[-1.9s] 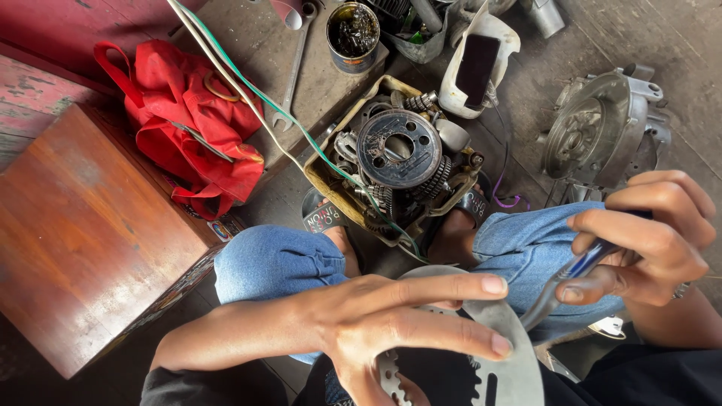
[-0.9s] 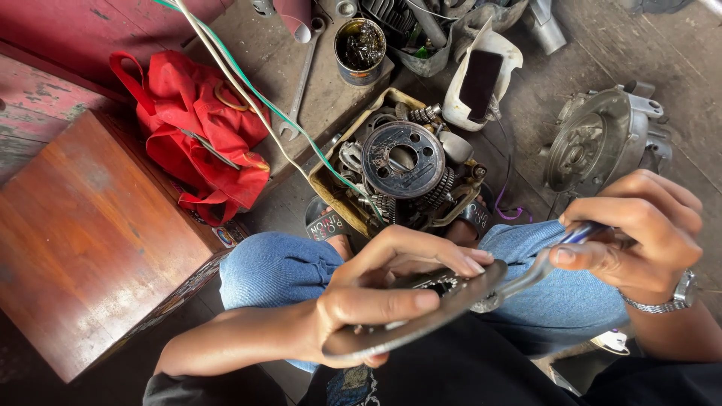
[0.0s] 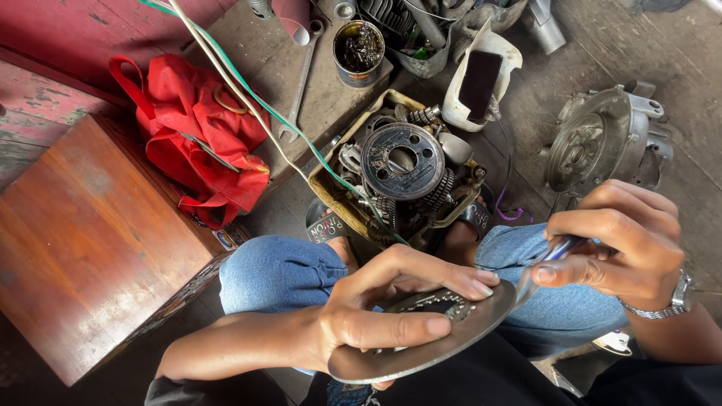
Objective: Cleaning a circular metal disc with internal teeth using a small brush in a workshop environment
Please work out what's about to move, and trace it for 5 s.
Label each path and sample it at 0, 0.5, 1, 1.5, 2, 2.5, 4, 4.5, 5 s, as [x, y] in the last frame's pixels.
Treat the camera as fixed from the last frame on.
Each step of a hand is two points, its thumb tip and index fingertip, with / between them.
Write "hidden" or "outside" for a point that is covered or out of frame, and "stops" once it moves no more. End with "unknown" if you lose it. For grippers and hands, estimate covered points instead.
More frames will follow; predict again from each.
metal disc with internal teeth: [423, 327] [425, 320] [414, 315] [421, 328] [420, 321] [417, 318] [379, 213] [380, 213] [372, 207]
blue and grey toothbrush: [541, 263] [538, 271] [535, 271] [532, 270] [531, 267] [530, 265] [492, 216] [484, 221] [510, 194]
left hand: [409, 366]/[443, 327] [378, 358]/[439, 310] [367, 351]/[430, 303] [369, 370]/[434, 317] [369, 367]/[433, 310] [364, 355]/[438, 300] [349, 210]/[372, 183] [351, 209]/[369, 178] [334, 208]/[367, 176]
right hand: [544, 256]/[527, 268] [544, 262]/[530, 271] [539, 263]/[527, 265] [535, 267]/[520, 267] [540, 257]/[524, 259] [541, 250]/[522, 255] [512, 232]/[494, 208] [514, 239]/[480, 235] [529, 218]/[506, 196]

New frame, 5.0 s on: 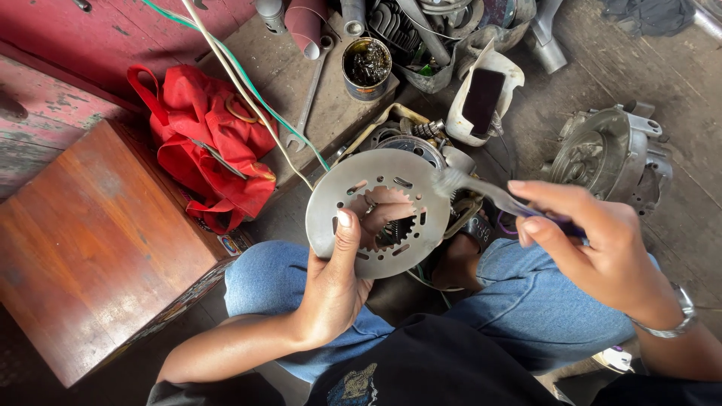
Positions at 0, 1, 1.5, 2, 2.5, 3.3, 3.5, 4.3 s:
metal disc with internal teeth: [378, 213] [394, 204] [402, 221] [402, 220] [405, 225] [404, 221] [408, 223] [412, 228]
blue and grey toothbrush: [511, 204] [518, 205] [573, 176] [521, 216] [493, 240] [543, 188] [495, 239] [519, 223]
left hand: [342, 213]/[374, 183] [388, 233]/[400, 179] [395, 245]/[406, 188] [396, 244]/[409, 188] [403, 246]/[415, 191] [398, 241]/[417, 192] [404, 241]/[421, 194] [406, 244]/[427, 201]
right hand: [530, 227]/[507, 206] [540, 215]/[507, 209] [583, 199]/[567, 171] [535, 223]/[528, 206] [513, 244]/[502, 227] [548, 212]/[544, 193] [516, 241]/[509, 225] [536, 235]/[531, 222]

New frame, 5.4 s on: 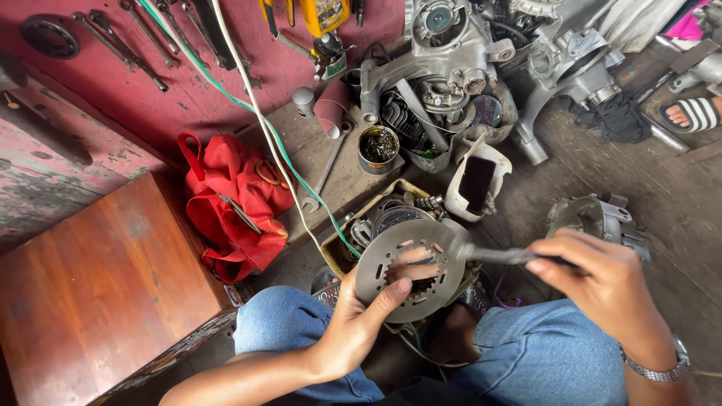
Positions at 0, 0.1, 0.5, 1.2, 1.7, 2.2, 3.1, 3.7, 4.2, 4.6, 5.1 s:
blue and grey toothbrush: [521, 257] [502, 279] [500, 279] [502, 280] [507, 261] [491, 280] [511, 282] [497, 293] [484, 297] [499, 280] [489, 293]
left hand: [405, 280]/[422, 251] [404, 280]/[421, 248] [403, 278]/[423, 255] [399, 277]/[423, 265] [393, 276]/[417, 263] [395, 268]/[420, 261] [389, 272]/[421, 273] [394, 273]/[409, 249] [397, 270]/[411, 243] stops
right hand: [525, 275]/[521, 262] [511, 290]/[509, 277] [516, 283]/[512, 276] [510, 288]/[515, 283] [509, 279]/[513, 275] [508, 284]/[513, 274] [526, 293]/[527, 275] [517, 291]/[520, 278] [504, 297]/[512, 281] [516, 285]/[523, 266] [509, 292]/[509, 281]

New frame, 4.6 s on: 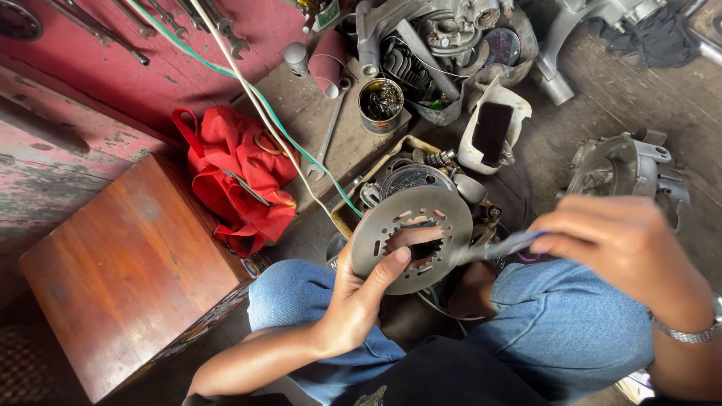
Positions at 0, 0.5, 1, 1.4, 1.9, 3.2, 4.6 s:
blue and grey toothbrush: [514, 242] [503, 257] [505, 259] [521, 232] [498, 266] [538, 216] [536, 226]
left hand: [403, 250]/[411, 212] [400, 247]/[413, 213] [407, 247]/[420, 213] [406, 248]/[417, 213] [405, 249]/[416, 214] [395, 248]/[407, 217] [409, 252]/[426, 219]
right hand: [534, 246]/[542, 225] [525, 255]/[525, 243] [526, 261]/[532, 244] [540, 242]/[547, 227] [519, 266]/[523, 253] [544, 238]/[547, 226] [547, 237]/[554, 225]

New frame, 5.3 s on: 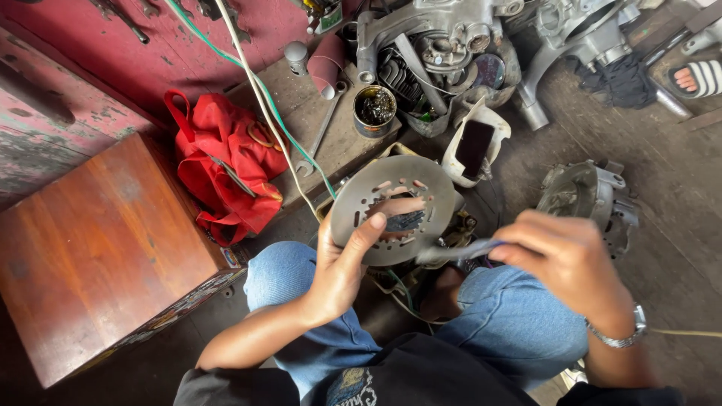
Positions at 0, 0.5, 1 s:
metal disc with internal teeth: [394, 211] [394, 212] [430, 235]
blue and grey toothbrush: [479, 248] [483, 247] [501, 264]
left hand: [378, 216]/[396, 189] [380, 222]/[392, 194] [420, 227]/[457, 236]
right hand: [497, 250]/[507, 239] [494, 252]/[503, 242] [480, 259]/[474, 246]

